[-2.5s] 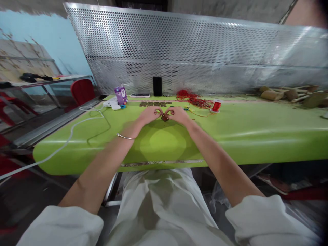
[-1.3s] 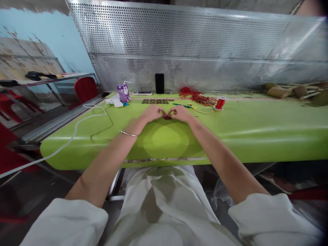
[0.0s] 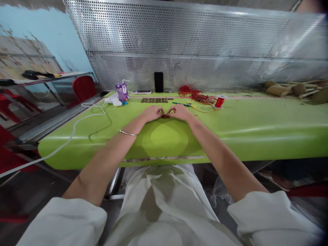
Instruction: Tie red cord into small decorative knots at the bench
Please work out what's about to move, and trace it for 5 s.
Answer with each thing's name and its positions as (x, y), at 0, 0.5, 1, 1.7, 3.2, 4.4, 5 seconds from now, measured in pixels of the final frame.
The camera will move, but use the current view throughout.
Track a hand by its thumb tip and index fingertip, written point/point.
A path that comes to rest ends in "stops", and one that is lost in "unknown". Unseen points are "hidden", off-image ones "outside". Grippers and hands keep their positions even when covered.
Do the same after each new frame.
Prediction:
red and gold cord knot: (165, 116) (166, 112) (167, 107) (166, 109) stops
left hand: (163, 114)/(163, 114) (162, 111)/(163, 111) (162, 106)/(163, 105) (161, 106)/(166, 105) (164, 110)/(164, 111) (165, 113)/(165, 114) (165, 110)/(164, 110)
right hand: (168, 114)/(167, 114) (169, 111)/(168, 111) (169, 105)/(170, 103) (169, 107)/(169, 107) stops

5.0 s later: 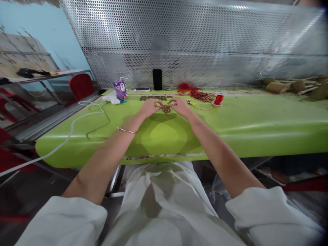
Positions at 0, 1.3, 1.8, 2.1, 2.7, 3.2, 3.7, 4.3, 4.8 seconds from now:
red and gold cord knot: (166, 109) (167, 106) (164, 103) (164, 101) (164, 98) (166, 101) (166, 103) stops
left hand: (164, 108)/(162, 108) (165, 102)/(160, 109) (164, 101)/(164, 107) (163, 101)/(162, 104) (162, 101)/(161, 102) (163, 101)/(162, 103) (166, 107)/(164, 99) stops

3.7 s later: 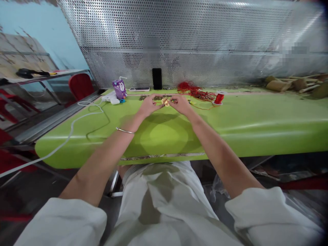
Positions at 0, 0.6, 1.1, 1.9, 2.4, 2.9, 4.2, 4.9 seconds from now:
red and gold cord knot: (166, 103) (167, 103) (167, 103) (167, 105) (167, 113) stops
left hand: (166, 106)/(164, 98) (164, 107)/(163, 100) (164, 107)/(164, 99) (162, 106)/(162, 107) (163, 111)/(164, 109) (168, 113)/(166, 112) (164, 112)/(162, 111) (163, 110)/(164, 109)
right hand: (168, 101)/(168, 104) (168, 102)/(169, 105) (169, 102)/(169, 105) (172, 104)/(168, 103) (172, 112)/(168, 112) stops

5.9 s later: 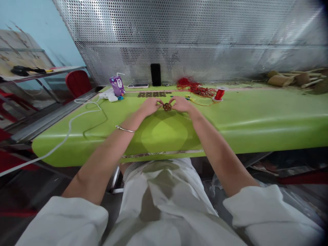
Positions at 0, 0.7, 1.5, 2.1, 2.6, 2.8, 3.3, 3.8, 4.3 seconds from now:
left hand: (162, 105)/(163, 105) (165, 105)/(164, 105) (164, 105)/(163, 106) (163, 104)/(163, 104) (163, 108)/(165, 107) (163, 106)/(165, 106) (161, 105)/(164, 104) (164, 104)/(166, 103) (166, 101)/(164, 97)
right hand: (171, 108)/(168, 104) (172, 106)/(169, 102) (173, 105)/(169, 103) (170, 101)/(173, 106) (170, 105)/(174, 106) (170, 104)/(174, 105) (167, 106)/(168, 106) (165, 105)/(165, 105) (167, 101)/(167, 103)

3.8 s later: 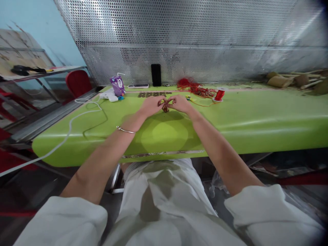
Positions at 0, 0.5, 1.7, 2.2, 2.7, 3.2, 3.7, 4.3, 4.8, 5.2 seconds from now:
red and gold cord knot: (166, 108) (167, 105) (165, 100) (167, 103) (164, 105) (168, 104) (167, 104) (166, 105) (164, 107) (166, 109)
left hand: (164, 104)/(166, 103) (167, 101)/(164, 97) (166, 98)/(165, 101) (169, 105)/(167, 108) (166, 99)/(166, 100) (162, 101)/(163, 103) (157, 97)/(158, 98) (152, 93)/(152, 95) (155, 91)/(154, 94) (159, 90)/(160, 96)
right hand: (165, 106)/(165, 105) (167, 101)/(167, 103) (171, 95)/(171, 94) (169, 91)/(169, 93) (173, 87)/(175, 86) (176, 97)/(174, 93) (174, 100)/(171, 97) (173, 102)/(170, 99) (173, 101)/(170, 98) (165, 103)/(164, 104)

